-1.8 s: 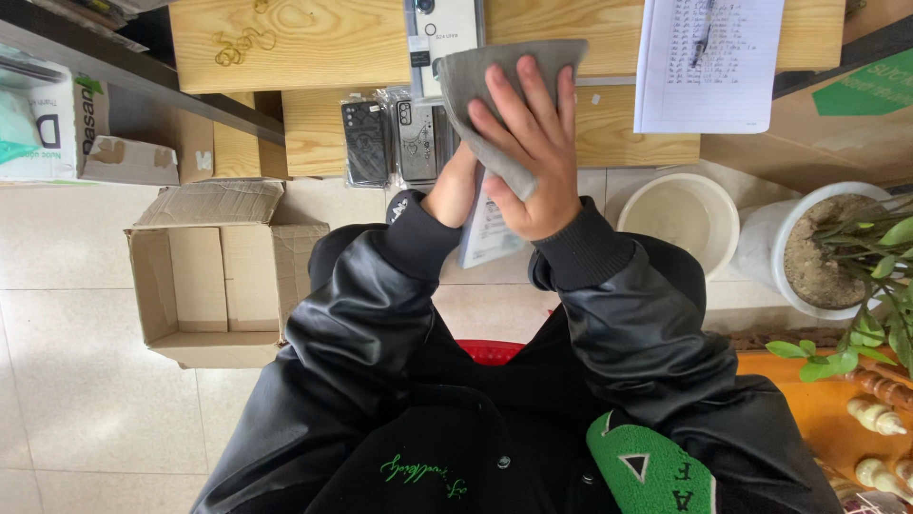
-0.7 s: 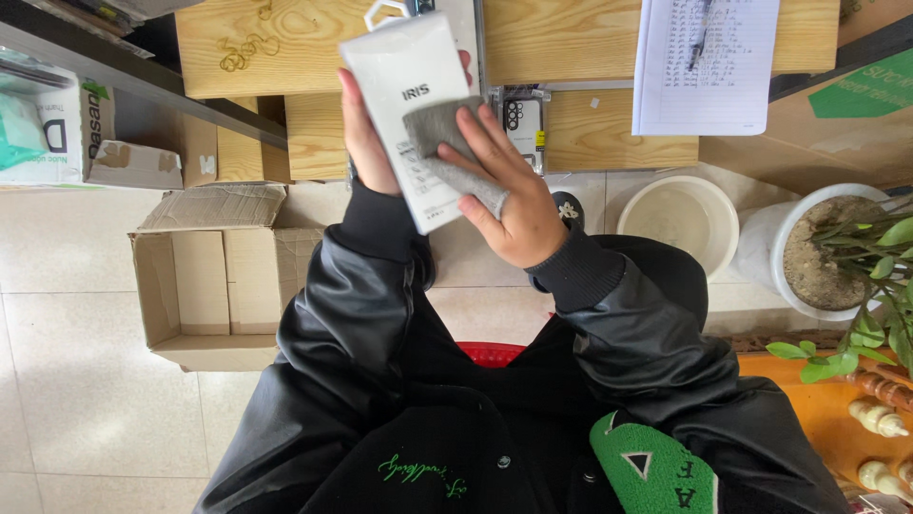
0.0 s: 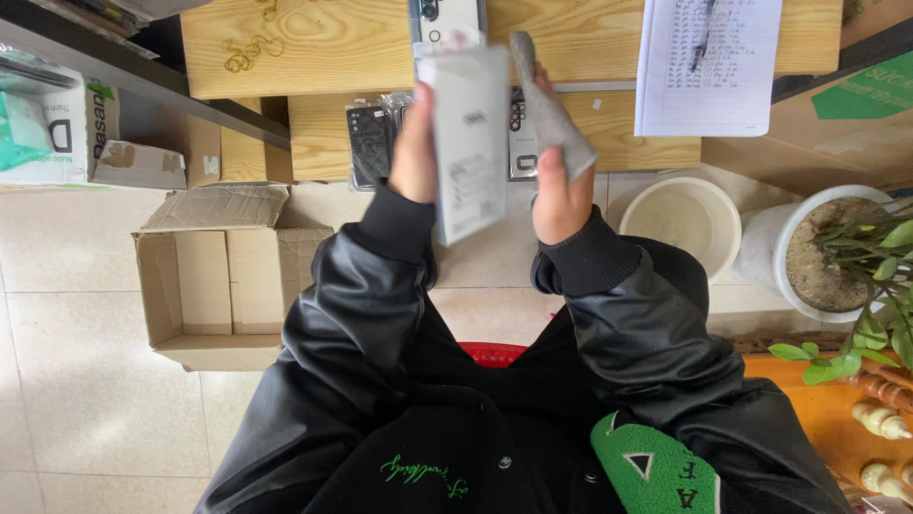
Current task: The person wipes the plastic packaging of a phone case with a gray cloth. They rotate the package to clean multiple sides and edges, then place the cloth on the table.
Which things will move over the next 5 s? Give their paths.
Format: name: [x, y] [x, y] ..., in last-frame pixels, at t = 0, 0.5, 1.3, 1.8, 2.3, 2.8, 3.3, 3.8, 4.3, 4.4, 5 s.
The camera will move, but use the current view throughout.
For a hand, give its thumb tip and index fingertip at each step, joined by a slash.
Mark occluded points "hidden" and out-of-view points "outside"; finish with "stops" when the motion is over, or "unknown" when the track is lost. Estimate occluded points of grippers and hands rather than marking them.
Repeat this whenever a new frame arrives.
gray cleaning cloth: [549, 114] [479, 155] [467, 187] [466, 188] [518, 165] [470, 199] [522, 151] [502, 151] [539, 131] [544, 125] [537, 151]
white IRIS phone case package: [468, 143] [477, 149] [417, 122] [424, 129] [385, 109] [388, 108] [446, 135] [418, 118] [484, 141] [490, 143] [480, 115]
white plastic hang tab: [419, 27] [483, 45] [396, 28] [393, 44] [331, 28] [295, 73] [378, 87] [355, 25] [480, 59] [493, 60] [518, 113]
left hand: [421, 94]/[476, 70] [425, 87]/[486, 65] [348, 70]/[448, 58] [353, 83]/[446, 70] [292, 82]/[375, 39] [336, 162]/[303, 72] [396, 185]/[384, 84] [334, 114]/[416, 44] [442, 130]/[476, 68] [463, 144]/[484, 69] [517, 171]/[457, 54]
right hand: [550, 155]/[536, 93] [471, 226]/[435, 171] [476, 232]/[447, 215] [463, 240]/[437, 224] [536, 155]/[519, 158] [503, 184]/[501, 185] [549, 144]/[532, 126] [506, 177]/[486, 129] [546, 148]/[531, 96] [565, 137]/[547, 103] [559, 160]/[556, 126]

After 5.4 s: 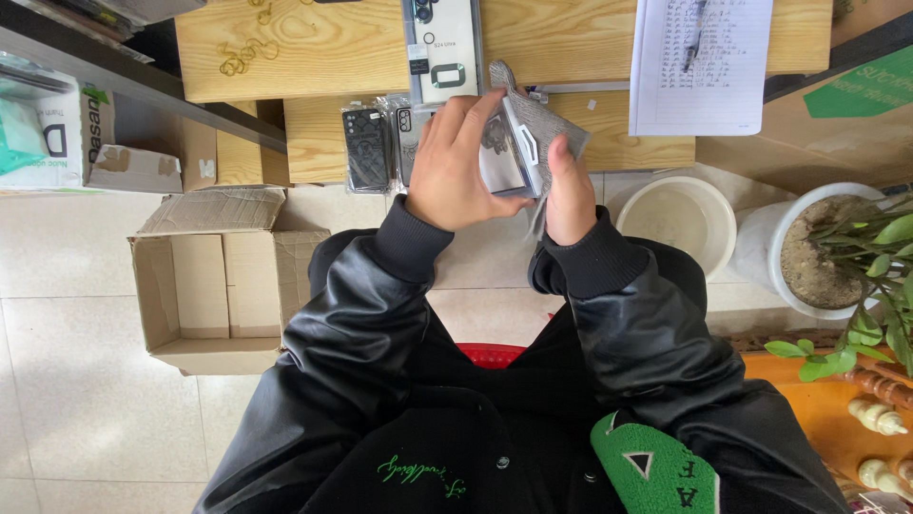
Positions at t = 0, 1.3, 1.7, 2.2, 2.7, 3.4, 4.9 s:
gray cleaning cloth: [544, 128] [582, 143] [567, 137] [564, 138] [564, 129] [554, 160] [559, 116]
white IRIS phone case package: [502, 151] [503, 169] [513, 179] [505, 165] [511, 164] [459, 124] [462, 147]
white plastic hang tab: [526, 144] [546, 155] [550, 161] [536, 148] [547, 154] [486, 95] [534, 123]
left hand: [529, 206]/[498, 96] [519, 226]/[512, 124] [536, 236]/[527, 137] [535, 217]/[500, 107] [545, 222]/[504, 105] [516, 156]/[423, 64] [530, 180]/[486, 85]
right hand: [563, 139]/[522, 111] [650, 137]/[568, 108] [600, 160]/[556, 99] [591, 159]/[562, 91] [575, 169]/[544, 91] [572, 164]/[537, 132] [560, 143]/[532, 92]

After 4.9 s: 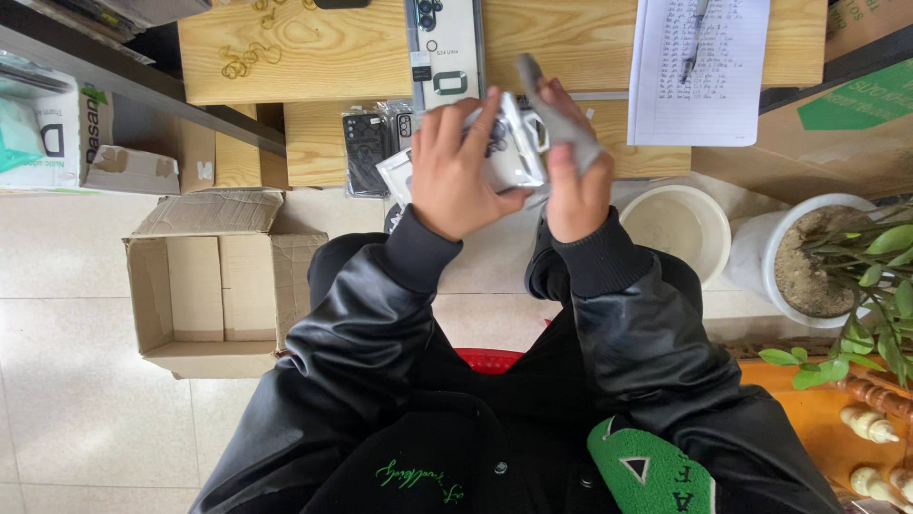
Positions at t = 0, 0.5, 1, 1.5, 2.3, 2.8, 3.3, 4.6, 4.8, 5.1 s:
gray cleaning cloth: [561, 126] [527, 126] [507, 139] [544, 153] [530, 156] [535, 130] [527, 157] [551, 132] [525, 115] [501, 115]
white IRIS phone case package: [464, 154] [454, 163] [424, 132] [426, 123] [433, 137] [433, 108] [441, 139] [439, 127] [447, 144] [422, 122]
white plastic hang tab: [535, 131] [508, 107] [478, 79] [479, 84] [500, 97] [490, 58] [498, 102] [490, 91] [483, 80] [474, 66]
left hand: [530, 188]/[488, 94] [522, 185]/[497, 99] [487, 153]/[423, 65] [498, 146]/[424, 63] [506, 152]/[449, 73] [501, 144]/[434, 60] [500, 163]/[449, 73] [498, 157]/[440, 71] [517, 165]/[482, 85] [494, 139]/[428, 55]
right hand: [562, 152]/[534, 102] [510, 159]/[506, 120] [504, 176]/[488, 148] [577, 140]/[565, 140] [533, 143]/[515, 129] [522, 145]/[516, 134] [541, 120]/[538, 159] [592, 129]/[576, 126] [508, 152]/[502, 107] [494, 155]/[484, 129]

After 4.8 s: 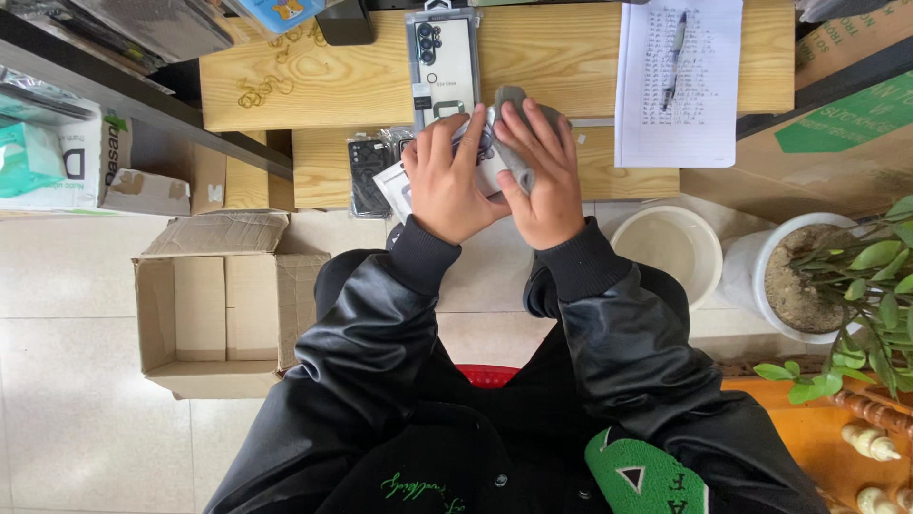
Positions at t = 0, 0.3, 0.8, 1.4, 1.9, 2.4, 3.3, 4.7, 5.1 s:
gray cleaning cloth: [519, 140] [498, 139] [527, 171] [549, 134] [535, 157] [519, 144] [468, 189] [492, 155] [446, 212]
white IRIS phone case package: [448, 166] [425, 146] [439, 153] [499, 165] [488, 187] [484, 205] [461, 188] [482, 207] [437, 169]
white plastic hang tab: [481, 109] [473, 96] [484, 115] [530, 147] [511, 143] [487, 117] [455, 93] hidden [416, 74]
left hand: [513, 185]/[480, 113] [492, 161]/[431, 86] [498, 161]/[430, 94] [530, 215]/[492, 126] [510, 203]/[493, 128] [469, 172]/[509, 154] [419, 123]/[466, 112] [448, 149]/[489, 123] [368, 111]/[435, 89]
right hand: [504, 173]/[498, 133] [491, 176]/[482, 152] [532, 163]/[514, 141] [578, 141]/[540, 114] [558, 166]/[520, 127] [515, 194]/[498, 142] [459, 261]/[429, 202] [471, 227]/[468, 153] [433, 280]/[407, 226]

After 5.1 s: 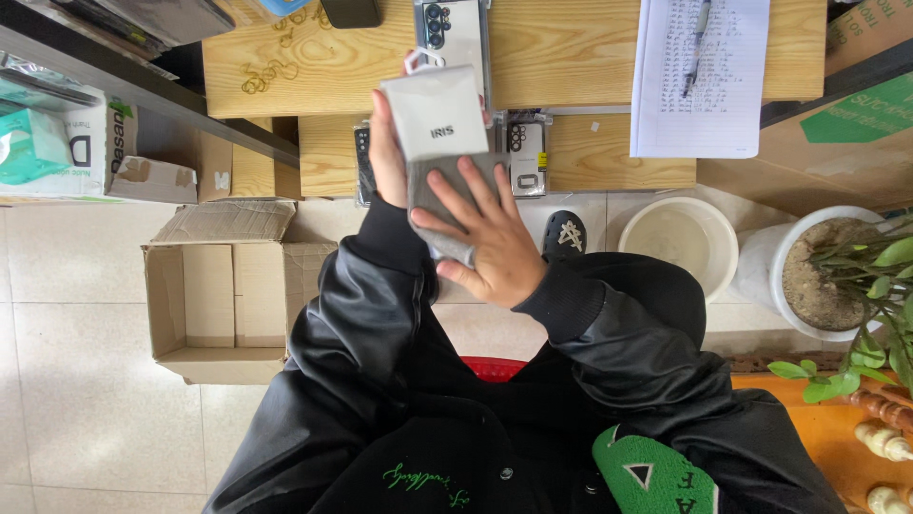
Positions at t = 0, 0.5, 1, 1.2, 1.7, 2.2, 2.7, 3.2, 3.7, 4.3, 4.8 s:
gray cleaning cloth: [454, 204] [450, 210] [524, 211] [547, 182] [561, 145] [568, 90] [565, 83] stops
white IRIS phone case package: [445, 160] [394, 137] [481, 128] [513, 156] [501, 175] [465, 171] [467, 171] [469, 174] [480, 202] [466, 213] [465, 214]
white plastic hang tab: [424, 60] [349, 49] hidden hidden hidden [454, 92] [453, 91] [459, 90] [489, 105] [501, 126] [502, 127]
left hand: [374, 99]/[443, 75] [314, 95]/[381, 63] [500, 184]/[462, 79] [532, 227]/[505, 107] [486, 197]/[499, 110] [430, 153]/[462, 95] [429, 148]/[460, 93] [431, 141]/[462, 97] [452, 115]/[501, 113] [444, 138]/[510, 113] [446, 137]/[515, 118]
right hand: [440, 274]/[414, 219] [449, 267]/[424, 229] [546, 223]/[513, 158] [565, 200]/[532, 133] [613, 118]/[574, 112] [599, 97]/[592, 96] [578, 114]/[586, 100] [556, 115]/[560, 113] [517, 143]/[513, 121] [526, 151]/[514, 151] [535, 148]/[518, 153]

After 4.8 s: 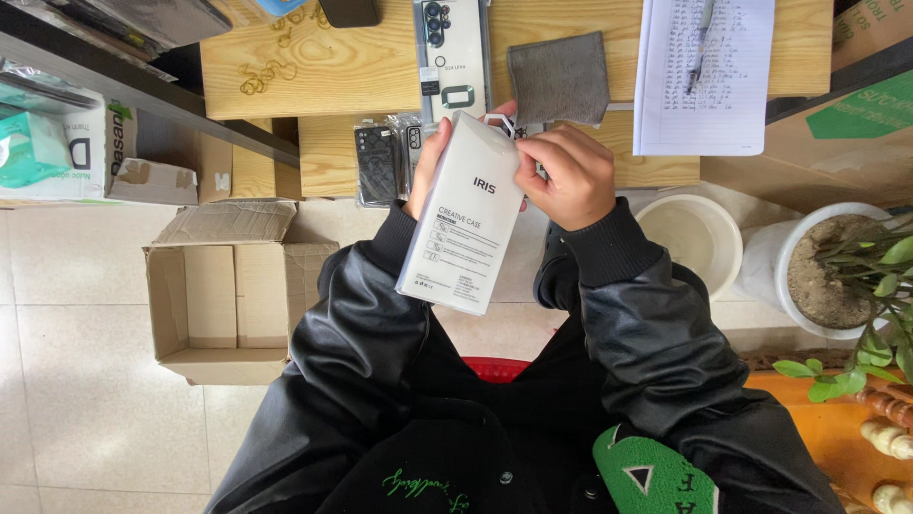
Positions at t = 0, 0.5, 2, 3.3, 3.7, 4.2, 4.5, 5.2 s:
white IRIS phone case package: [462, 213] [475, 211] [498, 191] [503, 179] [504, 184] [488, 179] [488, 179] [418, 145]
white plastic hang tab: [499, 124] [508, 126] [516, 132] [519, 140] [520, 143] [530, 129] [530, 116] [541, 123]
left hand: [442, 135]/[512, 115] [445, 139]/[518, 107] [502, 171]/[510, 103] [522, 223]/[515, 121] [513, 218]/[516, 121] [487, 197]/[502, 121] [493, 186]/[504, 117] [334, 101]/[391, 84]
right hand: [533, 145]/[516, 150] [550, 130]/[540, 126] [527, 147]/[527, 121] [520, 188]/[533, 127] [514, 188]/[531, 128] [528, 176]/[561, 144] [530, 143]/[554, 134] [548, 147]/[565, 141]

